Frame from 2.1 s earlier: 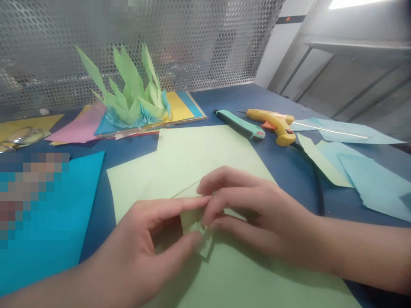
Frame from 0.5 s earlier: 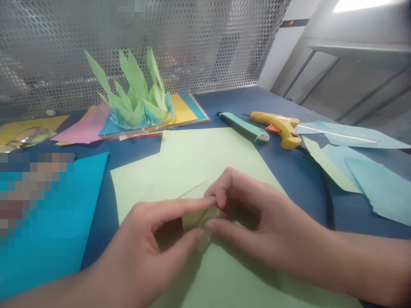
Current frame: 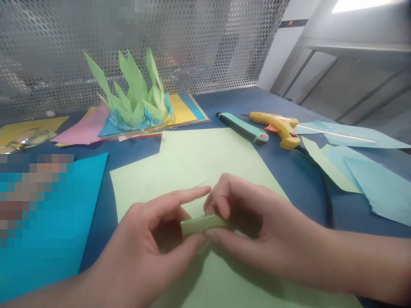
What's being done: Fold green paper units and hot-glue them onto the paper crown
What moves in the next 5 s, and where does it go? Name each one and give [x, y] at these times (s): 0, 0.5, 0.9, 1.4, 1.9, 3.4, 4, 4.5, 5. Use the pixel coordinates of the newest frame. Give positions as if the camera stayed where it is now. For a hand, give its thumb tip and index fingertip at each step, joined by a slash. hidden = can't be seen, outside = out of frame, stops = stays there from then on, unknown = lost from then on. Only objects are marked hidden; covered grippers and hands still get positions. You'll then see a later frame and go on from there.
small folded green paper unit: [204, 226] [201, 232] [194, 212] [192, 210] [192, 212] [200, 213] [205, 219] [204, 217] [205, 221]
left hand: [211, 230]/[210, 188] [214, 244]/[221, 206] [204, 213]/[188, 187] [192, 204]/[180, 178] [197, 211]/[189, 181] [203, 229]/[197, 225] [202, 225]/[198, 240] [207, 225]/[191, 181] [202, 221]/[190, 184]
right hand: [211, 227]/[225, 221] [212, 235]/[218, 225] [216, 208]/[200, 218] [211, 222]/[202, 226] [210, 231]/[193, 226] [214, 220]/[208, 224] [221, 225]/[214, 237] [206, 228]/[201, 191] [206, 230]/[217, 215]

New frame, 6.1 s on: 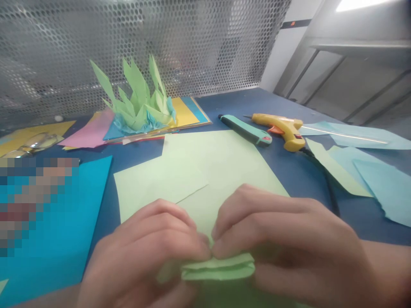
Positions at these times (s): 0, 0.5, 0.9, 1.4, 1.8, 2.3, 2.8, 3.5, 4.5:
small folded green paper unit: [217, 268] [217, 260] [218, 272] [213, 274] [211, 250] [211, 230] [209, 229] [210, 244] [206, 233]
left hand: [192, 270]/[213, 270] [197, 271]/[216, 258] [197, 280]/[212, 268] [204, 274]/[217, 275] [213, 253]/[211, 257] [216, 254]/[211, 237] [216, 246]/[218, 249] [203, 250]/[245, 266] [205, 253]/[209, 264]
right hand: [226, 252]/[217, 263] [232, 255]/[231, 265] [233, 257]/[219, 269] [221, 257]/[213, 265] [218, 241]/[227, 258] [212, 226]/[231, 240] [215, 233]/[224, 218] [219, 223]/[210, 221] [229, 248]/[207, 255]

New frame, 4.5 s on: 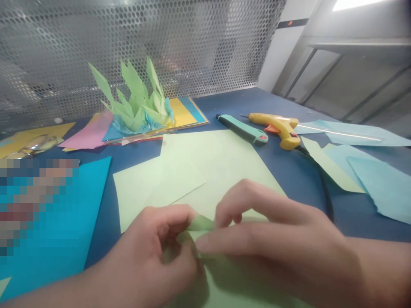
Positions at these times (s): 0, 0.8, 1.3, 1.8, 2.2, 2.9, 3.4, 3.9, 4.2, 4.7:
small folded green paper unit: [202, 229] [204, 231] [203, 236] [210, 244] [210, 236] [199, 217] [201, 227] [207, 234] [199, 229] [199, 230]
left hand: [202, 249]/[205, 259] [214, 245]/[204, 262] [210, 249]/[183, 264] [210, 235]/[189, 281] [213, 236]/[214, 272] [200, 215]/[185, 221] [207, 251]/[194, 239] [218, 265]/[213, 246] [208, 240]/[198, 237] [209, 235]/[195, 214]
right hand: [222, 241]/[201, 249] [221, 248]/[215, 256] [207, 239]/[232, 243] [209, 237]/[225, 242] [210, 236]/[220, 236] [209, 243]/[211, 239] [209, 236]/[219, 242] [215, 223]/[220, 244] [218, 249]/[211, 255] [205, 255]/[197, 236]

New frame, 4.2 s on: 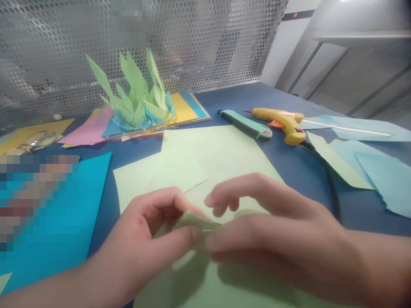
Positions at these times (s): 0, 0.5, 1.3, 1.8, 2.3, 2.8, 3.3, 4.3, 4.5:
small folded green paper unit: [202, 226] [201, 227] [201, 225] [203, 222] [205, 220] [212, 227] [210, 242] [206, 248] [211, 244]
left hand: [211, 236]/[201, 234] [211, 232]/[197, 210] [217, 246]/[219, 214] [211, 235]/[222, 216] [196, 209]/[191, 221] [221, 238]/[229, 233] [215, 244]/[206, 247] [217, 245]/[198, 247] [211, 243]/[196, 258]
right hand: [221, 246]/[214, 252] [208, 252]/[200, 233] [215, 226]/[218, 240] [209, 228]/[218, 221] [231, 221]/[194, 231] [219, 218]/[213, 228] [226, 227]/[205, 235] [224, 229]/[214, 256] [224, 235]/[228, 247]

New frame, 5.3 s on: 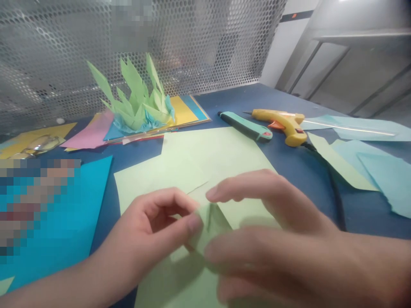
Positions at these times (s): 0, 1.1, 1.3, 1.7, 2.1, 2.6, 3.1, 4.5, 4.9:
small folded green paper unit: [209, 227] [203, 216] [205, 225] [202, 227] [206, 232] [203, 226] [207, 232] [198, 219] [200, 214]
left hand: [213, 226]/[204, 228] [212, 247]/[181, 221] [214, 262]/[187, 236] [215, 263]/[190, 241] [224, 255]/[197, 246] [224, 217]/[210, 216] [222, 234]/[204, 224] [221, 240]/[210, 219] [206, 214]/[191, 202]

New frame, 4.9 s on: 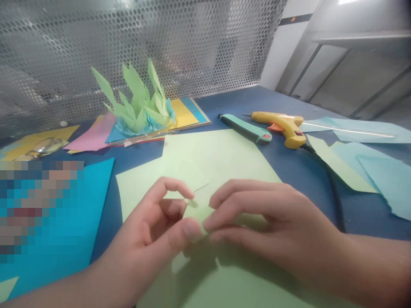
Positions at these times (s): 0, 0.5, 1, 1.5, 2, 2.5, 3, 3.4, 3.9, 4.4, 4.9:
small folded green paper unit: [200, 216] [205, 225] [202, 222] [207, 214] [206, 213] [207, 217] [206, 215] [204, 212] [206, 212] [207, 214] [203, 217]
left hand: [206, 215]/[192, 204] [202, 223]/[201, 234] [204, 220]/[197, 214] [203, 225]/[209, 233] [209, 226]/[211, 233] [209, 234]/[211, 241] [202, 224]/[202, 241] [206, 222]/[205, 235] [208, 223]/[211, 234] [203, 219]/[207, 238] [195, 228]/[191, 228]
right hand: [205, 232]/[209, 236] [211, 216]/[215, 229] [208, 237]/[215, 235] [203, 243]/[217, 237] [208, 224]/[229, 241] [214, 226]/[233, 248] [208, 227]/[231, 242] [207, 222]/[229, 240] [209, 223]/[228, 242] [208, 225]/[228, 240] [214, 228]/[226, 243]

